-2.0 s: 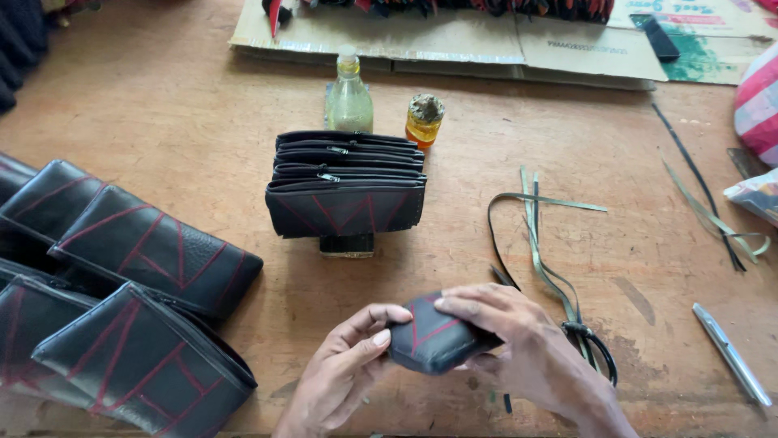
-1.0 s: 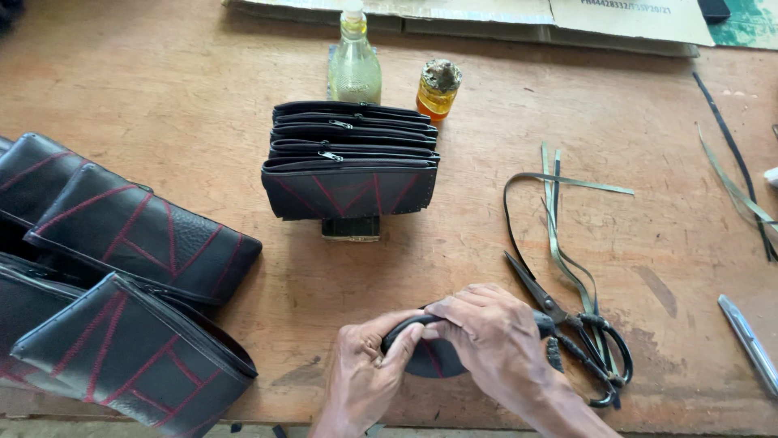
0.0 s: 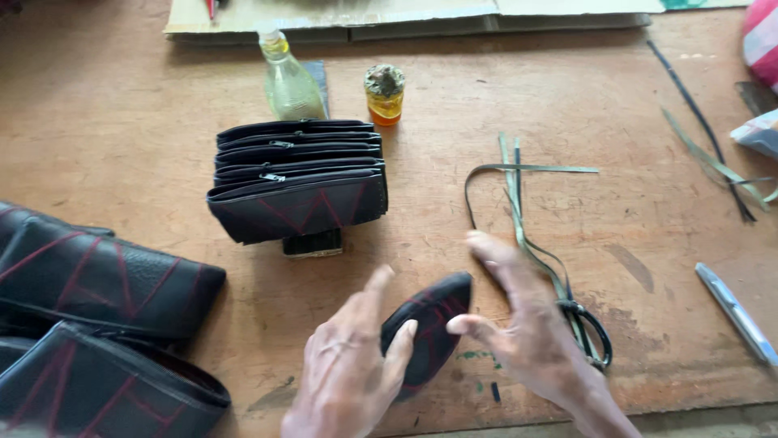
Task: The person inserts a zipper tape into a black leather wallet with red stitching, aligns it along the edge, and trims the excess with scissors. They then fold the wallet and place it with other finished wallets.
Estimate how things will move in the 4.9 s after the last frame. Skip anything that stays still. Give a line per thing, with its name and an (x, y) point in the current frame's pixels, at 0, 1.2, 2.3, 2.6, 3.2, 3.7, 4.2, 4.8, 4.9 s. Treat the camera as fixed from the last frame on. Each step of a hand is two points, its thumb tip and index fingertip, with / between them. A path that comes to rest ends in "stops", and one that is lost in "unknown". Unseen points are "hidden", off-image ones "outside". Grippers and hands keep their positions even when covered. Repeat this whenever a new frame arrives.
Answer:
black leather wallet with red stitching and orange lining: (425, 331) (423, 350) (447, 322) (426, 325) (415, 293) (409, 287) (398, 315) (381, 291) (379, 283)
left hand: (413, 328)/(396, 284) (384, 347)/(384, 326) (413, 362)/(426, 283) (430, 338)/(421, 292) (385, 261)/(386, 213) (384, 253)/(372, 213) (368, 269)/(367, 233) (405, 341)/(391, 294) (403, 337)/(381, 293)
right hand: (452, 325)/(468, 249) (446, 371)/(437, 292) (497, 316)/(491, 266) (507, 349)/(472, 310) (466, 284)/(427, 278) (439, 375)/(431, 336) (441, 365)/(441, 352) (417, 328)/(426, 319) (415, 316)/(424, 305)

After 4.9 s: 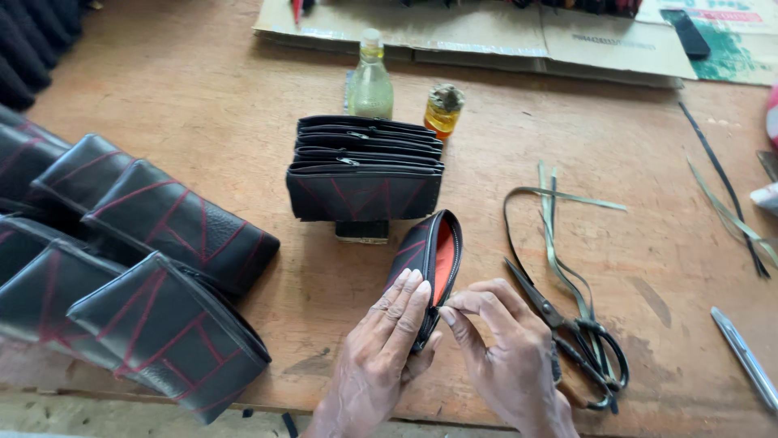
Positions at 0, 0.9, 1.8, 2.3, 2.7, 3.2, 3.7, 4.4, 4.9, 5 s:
black leather wallet with red stitching and orange lining: (424, 270) (410, 345) (353, 330) (262, 272) (271, 265) (253, 268) stops
black leather wallet with red stitching: (170, 335) (170, 335) (236, 350) (190, 334) (150, 302) stops
flat black wallet with untrimmed edges: (366, 123) (366, 123) (366, 123) (366, 123) (366, 123) (366, 123) (371, 136) (474, 281) (463, 286) (461, 287)
left hand: (430, 330)/(419, 284) (328, 322)/(343, 290) (295, 363)/(233, 334) (266, 344)/(202, 364) unknown
right hand: (447, 311)/(457, 301) (591, 271)/(494, 242) (408, 308)/(395, 280) (293, 279)/(305, 207) (299, 281)/(315, 202) (453, 133)/(451, 116) (434, 147)/(433, 132) (524, 254)/(517, 228) (488, 270)/(495, 240) (483, 267)/(505, 226)

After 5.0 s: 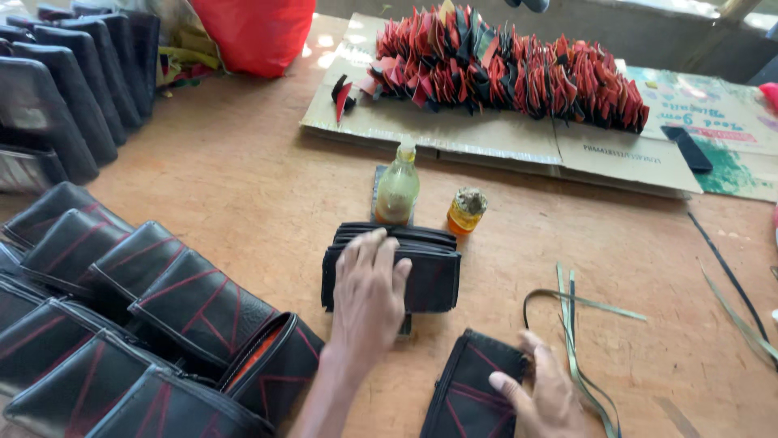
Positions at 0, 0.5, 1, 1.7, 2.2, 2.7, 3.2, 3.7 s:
flat black wallet with untrimmed edges: (477, 389) (475, 383) (475, 383) (459, 429) outside outside (464, 434) (443, 435)
small clear bottle of yellowish liquid: (396, 190) (396, 190) (399, 218) (388, 213) stops
left hand: (406, 265)/(392, 246) (398, 263)/(381, 232) (404, 268)/(374, 223) outside/(422, 419) outside/(406, 432) (370, 405)/(371, 403) outside/(405, 437) (396, 399)/(392, 383)
right hand: (498, 366)/(521, 323) (387, 177)/(429, 109) (383, 215)/(403, 161) outside/(486, 409) outside/(475, 409) outside/(452, 395) outside/(480, 386) outside/(468, 392)

